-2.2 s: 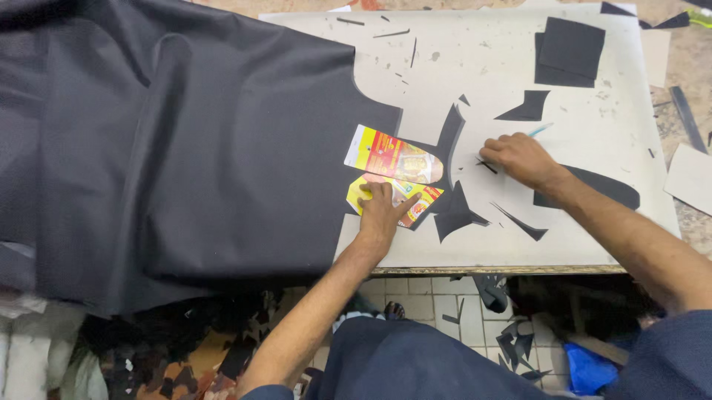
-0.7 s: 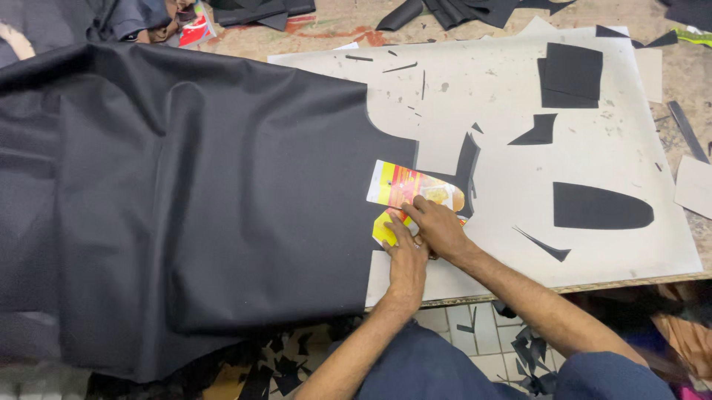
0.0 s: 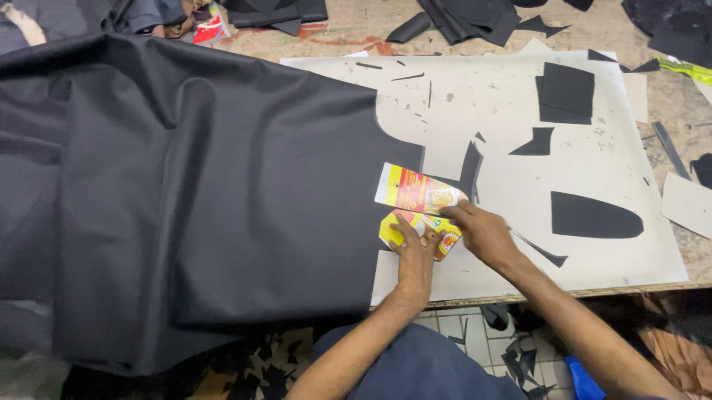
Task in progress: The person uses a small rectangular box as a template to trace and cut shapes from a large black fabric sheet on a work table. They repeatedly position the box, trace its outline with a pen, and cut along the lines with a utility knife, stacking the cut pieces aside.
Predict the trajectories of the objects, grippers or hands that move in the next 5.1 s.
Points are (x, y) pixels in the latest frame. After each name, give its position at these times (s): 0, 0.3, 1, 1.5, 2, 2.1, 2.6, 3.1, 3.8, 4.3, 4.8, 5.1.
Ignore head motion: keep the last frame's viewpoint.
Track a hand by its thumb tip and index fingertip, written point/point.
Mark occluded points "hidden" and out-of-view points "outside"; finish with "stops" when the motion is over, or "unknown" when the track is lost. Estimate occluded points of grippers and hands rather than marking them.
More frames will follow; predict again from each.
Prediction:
teal utility knife: hidden hidden (448, 169) (442, 206) (393, 242) (394, 243) (431, 241) (467, 239) (467, 244) (451, 245) (441, 237) (444, 260)
angular yellow and brown cardboard template: (421, 236) (421, 236) (421, 236) (421, 236) (421, 236) (421, 236) (421, 236) (421, 236) (378, 179) (376, 177) (374, 181) (367, 186)
rounded red and yellow cardboard template: (419, 191) (419, 191) (418, 175) (438, 193) stops
left hand: (418, 257)/(439, 227) (419, 250)/(426, 222) (419, 256)/(440, 222) (414, 235)/(415, 220) (394, 228)/(414, 222) (394, 228)/(413, 222) (397, 225)/(416, 221) (399, 245)/(409, 223) (359, 186)/(353, 182) (359, 187)/(349, 184) (357, 192)/(345, 188) (353, 197)/(341, 191)
right hand: (459, 225)/(448, 213) (411, 212)/(394, 207) (422, 197)/(410, 190) (449, 214)/(445, 200) (389, 245)/(393, 232) (390, 244)/(393, 231) (408, 263)/(402, 250) (464, 245)/(469, 235) (456, 255)/(470, 241) (450, 254)/(460, 246) (444, 255)/(449, 232) (450, 266)/(448, 243)

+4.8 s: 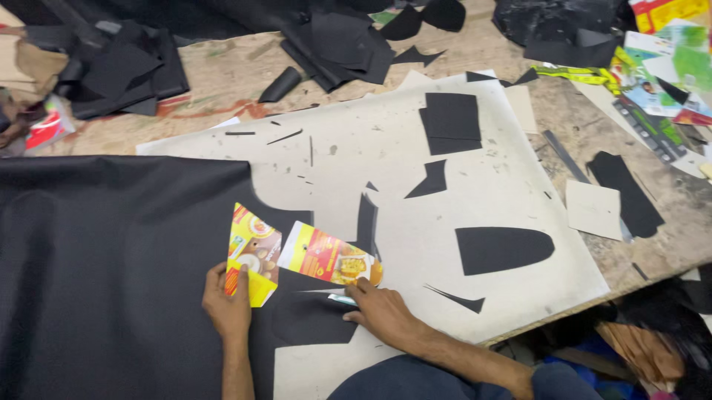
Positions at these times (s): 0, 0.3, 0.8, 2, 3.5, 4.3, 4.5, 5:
teal utility knife: (343, 299) (343, 330) (445, 224) (513, 202) (385, 299) (384, 301) (384, 304) (389, 293)
angular yellow and brown cardboard template: (254, 256) (256, 258) (251, 250) (498, 177) (481, 173) stops
angular black fabric piece: (315, 318) (314, 323) (422, 230) (519, 160) (500, 163) stops
left hand: (242, 268)/(230, 265) (245, 270)/(231, 266) (239, 257)/(224, 255) (326, 267)/(307, 239) (297, 291)/(286, 278) stops
right hand: (348, 320)/(351, 291) (349, 335)/(346, 308) (437, 233)/(436, 224) (504, 211)/(537, 186) (386, 305)/(377, 265) (379, 307)/(374, 272) (379, 307)/(378, 269) (382, 300)/(382, 266)

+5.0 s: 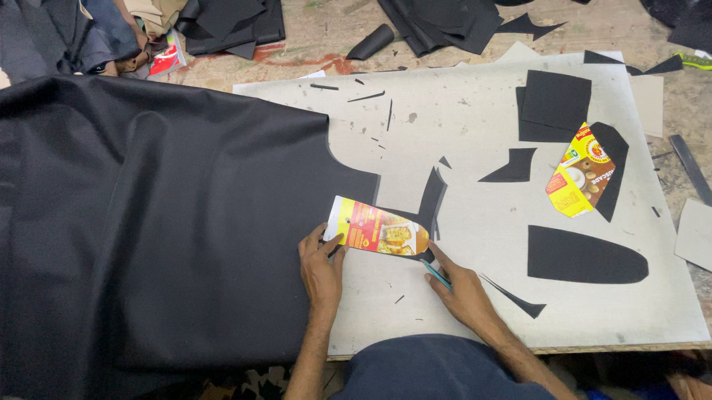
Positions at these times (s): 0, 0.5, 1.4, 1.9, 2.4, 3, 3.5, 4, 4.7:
teal utility knife: (436, 274) (425, 270) (348, 183) (348, 181) (385, 197) hidden hidden hidden hidden
left hand: (345, 250)/(340, 238) (366, 243)/(346, 231) (400, 234)/(356, 197) (402, 235)/(356, 196) (408, 239)/(358, 199) (414, 241)/(362, 203) (366, 210)/(368, 201) (386, 218)/(406, 217) (385, 218)/(408, 218)
right hand: (428, 279)/(434, 246) (432, 281)/(432, 245) (358, 193)/(345, 181) (359, 191)/(348, 180) (393, 205)/(379, 193) (467, 255)/(451, 236) (452, 243)/(431, 229) (359, 239)/(341, 225) (367, 250)/(354, 235)

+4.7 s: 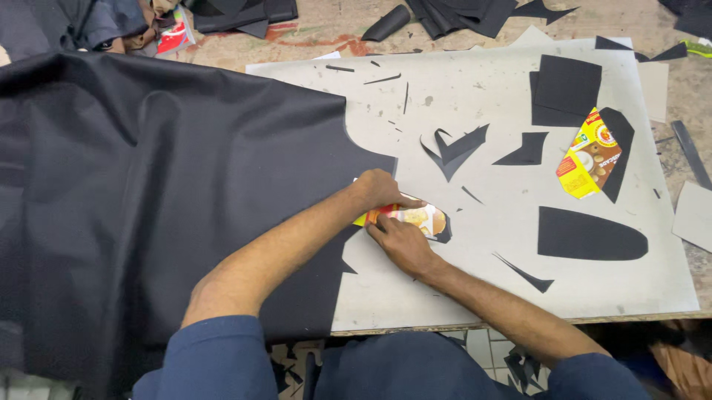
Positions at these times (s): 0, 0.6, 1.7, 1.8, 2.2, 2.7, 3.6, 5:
teal utility knife: hidden (452, 226) (461, 233) (453, 222) (451, 247) (395, 196) (371, 126) (456, 181)
rounded red and yellow cardboard template: (400, 211) (400, 211) (400, 211) (400, 211) (400, 211) (400, 211) (400, 211) (299, 140)
left hand: (400, 207)/(423, 208) (377, 207)/(424, 212) (383, 204)/(431, 209) (379, 204)/(431, 207) (376, 207)/(433, 206) (394, 225)/(403, 199) (386, 214)/(394, 184) (269, 174)/(288, 150)
right hand: (383, 238)/(371, 223) (470, 234)/(445, 230) (462, 236)/(463, 222) (453, 230)/(454, 215) (448, 273)/(451, 261) (413, 203)/(394, 191) (367, 169)/(355, 167) (410, 222)/(420, 209)

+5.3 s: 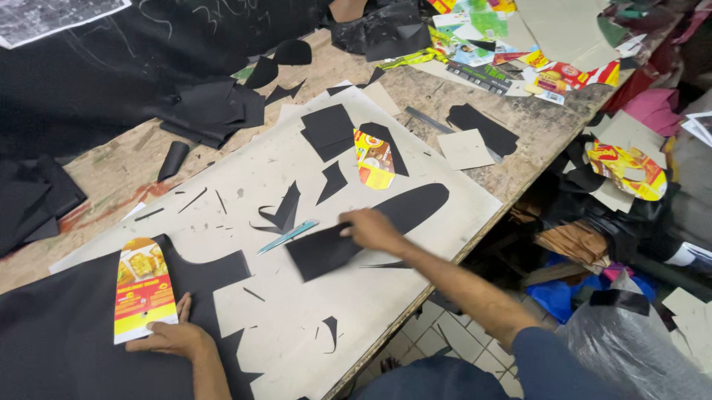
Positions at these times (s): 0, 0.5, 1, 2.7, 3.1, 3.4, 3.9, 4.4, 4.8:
rounded red and yellow cardboard template: (144, 290) (147, 294) (149, 285) hidden (153, 297) (152, 290) (186, 258) (197, 252) (208, 257)
rounded black fabric piece: (325, 251) (400, 210) (411, 206) hidden hidden hidden hidden hidden hidden
rounded black fabric piece: (415, 207) (415, 207) (424, 218) hidden hidden hidden hidden hidden hidden
stack of wavy black fabric pieces: (483, 129) (483, 129) (483, 129) (487, 132) (484, 109) (436, 53) (275, 161) (68, 134) (15, 205)
left hand: (151, 324)/(122, 337) (156, 323)/(144, 327) (159, 317)/(145, 320) unknown
right hand: (345, 235)/(343, 227) (417, 208)/(414, 186) (417, 208)/(403, 191) (493, 132)/(513, 129) (495, 106)/(509, 96) (443, 64)/(450, 47) (267, 152)/(260, 139) (27, 132)/(18, 115) (8, 249)/outside

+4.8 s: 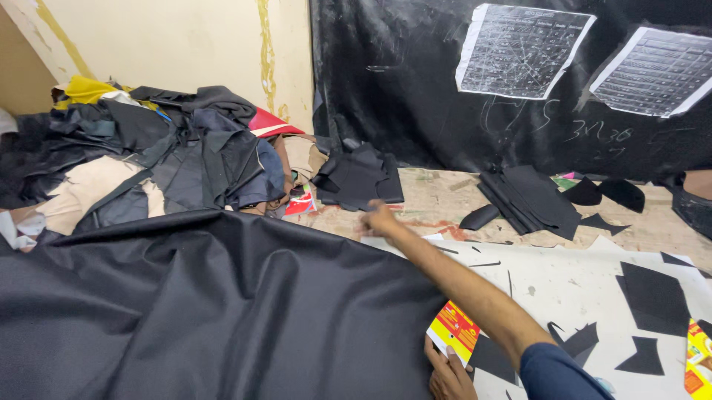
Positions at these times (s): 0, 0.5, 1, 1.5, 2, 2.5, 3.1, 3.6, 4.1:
teal utility knife: (582, 394) (582, 394) (582, 394) (582, 394) (582, 394) (582, 394) (554, 385) outside outside
rounded red and yellow cardboard template: (454, 330) (502, 357) outside outside stops
large black fabric sheet: (217, 311) (217, 311) (217, 311) (217, 311) (217, 311) (217, 311) (217, 311) (230, 379) (248, 399)
curved black fabric offcut: (576, 341) (576, 341) (576, 341) (576, 341) (569, 358) (645, 388) hidden hidden hidden
left hand: (451, 349)/(435, 334) (467, 354)/(466, 342) (496, 363)/(492, 358) outside outside outside outside outside outside
right hand: (362, 219)/(365, 200) (544, 363)/(540, 342) outside outside (592, 379)/(583, 349) outside outside/(573, 388) outside outside

